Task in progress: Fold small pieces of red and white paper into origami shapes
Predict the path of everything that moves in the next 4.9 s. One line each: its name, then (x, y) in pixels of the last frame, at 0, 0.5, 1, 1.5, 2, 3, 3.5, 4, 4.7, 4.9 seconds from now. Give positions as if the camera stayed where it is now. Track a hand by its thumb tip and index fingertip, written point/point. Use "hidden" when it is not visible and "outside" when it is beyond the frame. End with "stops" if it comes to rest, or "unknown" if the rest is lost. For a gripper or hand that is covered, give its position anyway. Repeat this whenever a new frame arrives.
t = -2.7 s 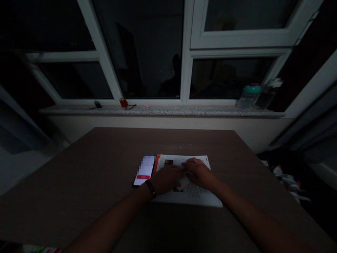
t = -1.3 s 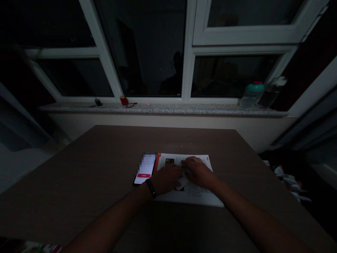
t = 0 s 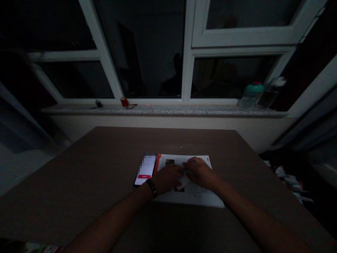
small red and white eraser-like piece: hidden hidden (198, 163) (196, 165) (196, 165) (189, 163) (188, 166) stops
right hand: (190, 174)/(182, 168) (194, 173)/(183, 168) (198, 181)/(187, 182) (200, 167)/(195, 165) (197, 169)/(193, 164) (190, 165)/(188, 162) (190, 172)/(190, 171) (190, 169)/(190, 167) (190, 169)/(189, 168) (190, 171)/(188, 170)

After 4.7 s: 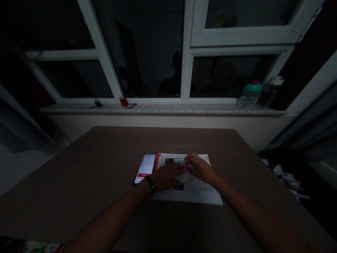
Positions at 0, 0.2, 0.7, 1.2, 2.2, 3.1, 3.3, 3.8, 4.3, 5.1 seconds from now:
left hand: (180, 184)/(187, 174) (180, 184)/(187, 174) (180, 184)/(186, 174) (180, 184)/(187, 174) (179, 184)/(187, 174) (181, 186)/(186, 177) (182, 184)/(183, 179) (180, 183)/(185, 178) (181, 183)/(182, 179) (182, 185)/(188, 175)

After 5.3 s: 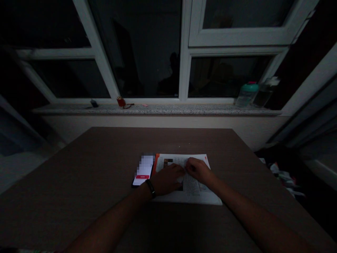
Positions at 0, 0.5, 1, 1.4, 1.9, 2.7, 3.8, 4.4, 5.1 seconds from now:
left hand: (181, 186)/(186, 176) (181, 185)/(187, 176) (180, 183)/(187, 171) (180, 183)/(187, 173) (182, 182)/(186, 170) (182, 181)/(187, 170) (177, 178)/(186, 171) stops
right hand: (189, 168)/(189, 170) (192, 162)/(192, 164) (190, 164)/(191, 165) (189, 173)/(191, 173) (189, 166)/(191, 167) (188, 169)/(190, 170) (189, 170)/(191, 170) stops

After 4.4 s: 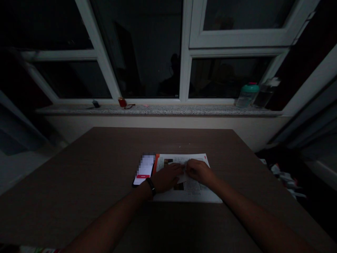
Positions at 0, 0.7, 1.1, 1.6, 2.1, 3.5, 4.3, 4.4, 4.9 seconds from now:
left hand: (177, 179)/(184, 176) (177, 180)/(185, 176) (180, 180)/(184, 179) (181, 180)/(180, 179) (181, 184)/(181, 180) (181, 182)/(186, 171) stops
right hand: (189, 171)/(189, 173) (191, 172)/(189, 174) (190, 172)/(189, 174) (191, 165)/(190, 167) (193, 164)/(192, 167) (189, 171)/(189, 172) (189, 167)/(190, 168) (189, 167)/(190, 168) (189, 174)/(187, 174)

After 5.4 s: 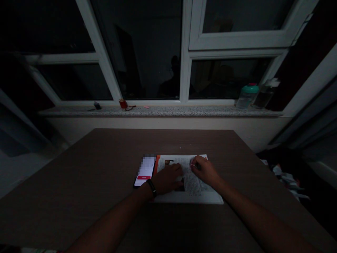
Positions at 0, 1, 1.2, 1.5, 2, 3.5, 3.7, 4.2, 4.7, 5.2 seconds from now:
folded white paper: (182, 174) (184, 173) (183, 172) (182, 170) (183, 168) (183, 164) stops
left hand: (181, 184)/(183, 177) (176, 178)/(180, 180) (176, 177)/(179, 178) (180, 177)/(180, 174) (180, 179)/(182, 173) (181, 179)/(186, 169) (181, 179)/(186, 168) (181, 180)/(186, 174) (182, 180)/(184, 179) (182, 185)/(183, 182)
right hand: (194, 166)/(194, 166) (195, 173)/(186, 169) (192, 175)/(185, 172) (189, 177)/(185, 174) (188, 175)/(185, 174) (191, 170)/(184, 167) (191, 170)/(184, 166) (190, 170)/(184, 165) (188, 171)/(183, 165) (187, 171)/(183, 165)

